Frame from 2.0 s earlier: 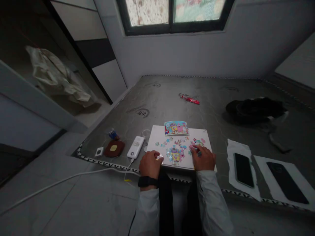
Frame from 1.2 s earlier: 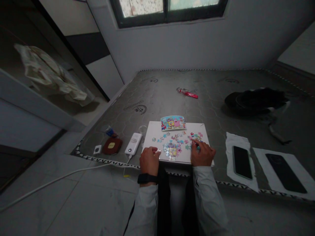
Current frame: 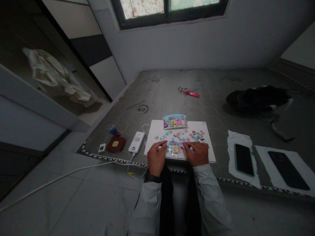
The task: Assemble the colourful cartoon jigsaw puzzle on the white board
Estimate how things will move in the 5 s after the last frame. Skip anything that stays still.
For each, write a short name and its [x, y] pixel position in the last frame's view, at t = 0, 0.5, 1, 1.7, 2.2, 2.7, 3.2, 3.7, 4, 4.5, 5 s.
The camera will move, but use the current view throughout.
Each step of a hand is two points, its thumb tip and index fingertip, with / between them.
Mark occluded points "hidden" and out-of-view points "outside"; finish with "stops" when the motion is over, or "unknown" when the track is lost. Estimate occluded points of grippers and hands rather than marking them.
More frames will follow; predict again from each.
small pale glossy jigsaw piece: [161, 147] [179, 151] [178, 151] [178, 151] [177, 152] [177, 151] hidden hidden hidden hidden hidden
left hand: [165, 144]/[167, 142] [181, 150]/[180, 150] [175, 152]/[175, 151] [175, 153]/[175, 151] [175, 152]/[175, 151] [175, 152]/[175, 151] [170, 148]/[171, 147] [169, 151]/[170, 149] [166, 153]/[168, 152] [164, 152]/[166, 151] [167, 152]/[168, 150]
right hand: [185, 144]/[184, 144] [182, 146]/[182, 148] [181, 150]/[183, 154] [180, 151]/[182, 157] [180, 150]/[182, 156] [180, 148]/[184, 154] [195, 143]/[197, 149] [195, 146]/[196, 151] [194, 149]/[196, 154] [193, 148]/[194, 153] [193, 146]/[194, 152]

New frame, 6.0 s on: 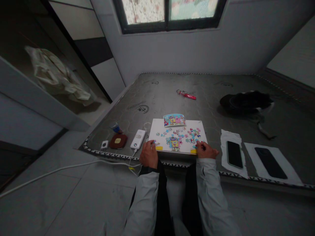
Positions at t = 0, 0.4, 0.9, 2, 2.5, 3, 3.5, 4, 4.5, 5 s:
left hand: [154, 144]/[154, 141] [160, 144]/[158, 144] [161, 146]/[162, 145] [181, 147]/[181, 145] [180, 147]/[180, 146] [176, 146]/[176, 145] stops
right hand: [198, 141]/[197, 146] [197, 140]/[196, 145] [192, 141]/[193, 146] [183, 144]/[182, 146] [184, 144]/[184, 146] [198, 143]/[198, 145] [189, 146]/[190, 149] [192, 145]/[192, 147] [189, 147]/[188, 148] [189, 147]/[189, 148]

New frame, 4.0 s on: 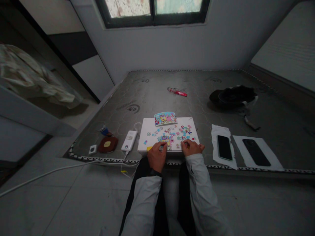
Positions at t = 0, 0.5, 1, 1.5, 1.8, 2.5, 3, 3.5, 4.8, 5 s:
pink and yellow jigsaw piece: hidden hidden hidden hidden hidden [187, 129] [188, 128] [185, 131] [170, 143] [169, 145]
right hand: [183, 142]/[183, 144] [180, 145]/[179, 145] [180, 145]/[180, 146] [186, 138]/[186, 138] [189, 131]/[189, 129] [188, 131]/[188, 129] [188, 128]/[191, 128] [187, 131]/[188, 131] [173, 142]/[172, 142] [173, 146]/[172, 147]

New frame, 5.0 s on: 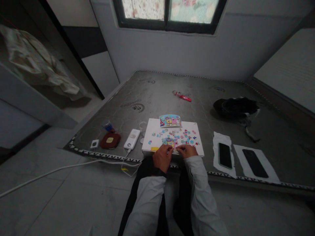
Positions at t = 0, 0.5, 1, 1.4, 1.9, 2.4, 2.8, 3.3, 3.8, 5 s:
right hand: [178, 149]/[176, 149] [178, 150]/[178, 147] [185, 149]/[185, 148] [184, 150]/[183, 146] [182, 152]/[182, 149] [181, 152]/[181, 149] [181, 152]/[181, 149] [181, 151]/[181, 149] [180, 151]/[180, 149] [186, 147]/[185, 146]

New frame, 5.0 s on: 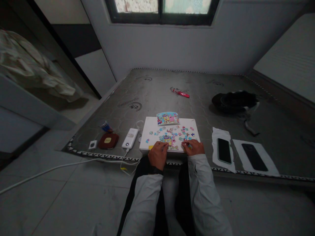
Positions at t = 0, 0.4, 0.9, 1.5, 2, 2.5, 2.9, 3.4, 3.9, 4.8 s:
left hand: [168, 145]/[168, 144] [169, 146]/[169, 142] [170, 147]/[168, 142] [170, 147]/[169, 142] [169, 145]/[170, 142] [169, 145]/[169, 142] [168, 145]/[170, 142] [161, 149]/[169, 141] [164, 144]/[171, 140] [166, 145]/[171, 141]
right hand: [183, 144]/[183, 143] [180, 146]/[180, 146] [178, 147]/[179, 146] [179, 146]/[180, 144] [183, 143]/[183, 143] [184, 143]/[184, 143] [186, 142]/[186, 141] [192, 131]/[192, 130] [191, 129]/[192, 130] [188, 131]/[189, 131]

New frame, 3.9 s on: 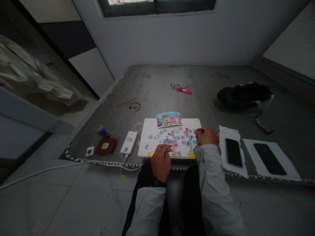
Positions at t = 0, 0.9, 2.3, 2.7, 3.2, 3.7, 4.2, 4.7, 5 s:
pink jigsaw piece: [195, 132] [193, 134] [175, 150] stops
left hand: [165, 152]/[172, 146] [167, 152]/[172, 148] [175, 154]/[175, 151] [170, 152]/[173, 149] [172, 152]/[174, 150] [172, 152]/[174, 149] [169, 154]/[171, 150] [170, 151]/[173, 147] [171, 151]/[173, 147]
right hand: [195, 131]/[197, 132] [192, 134]/[193, 134] [178, 150]/[177, 147] [190, 142]/[191, 140] [179, 149]/[179, 151] [194, 144]/[194, 146] [192, 142]/[192, 141] [184, 137]/[186, 137] [184, 138]/[185, 137]

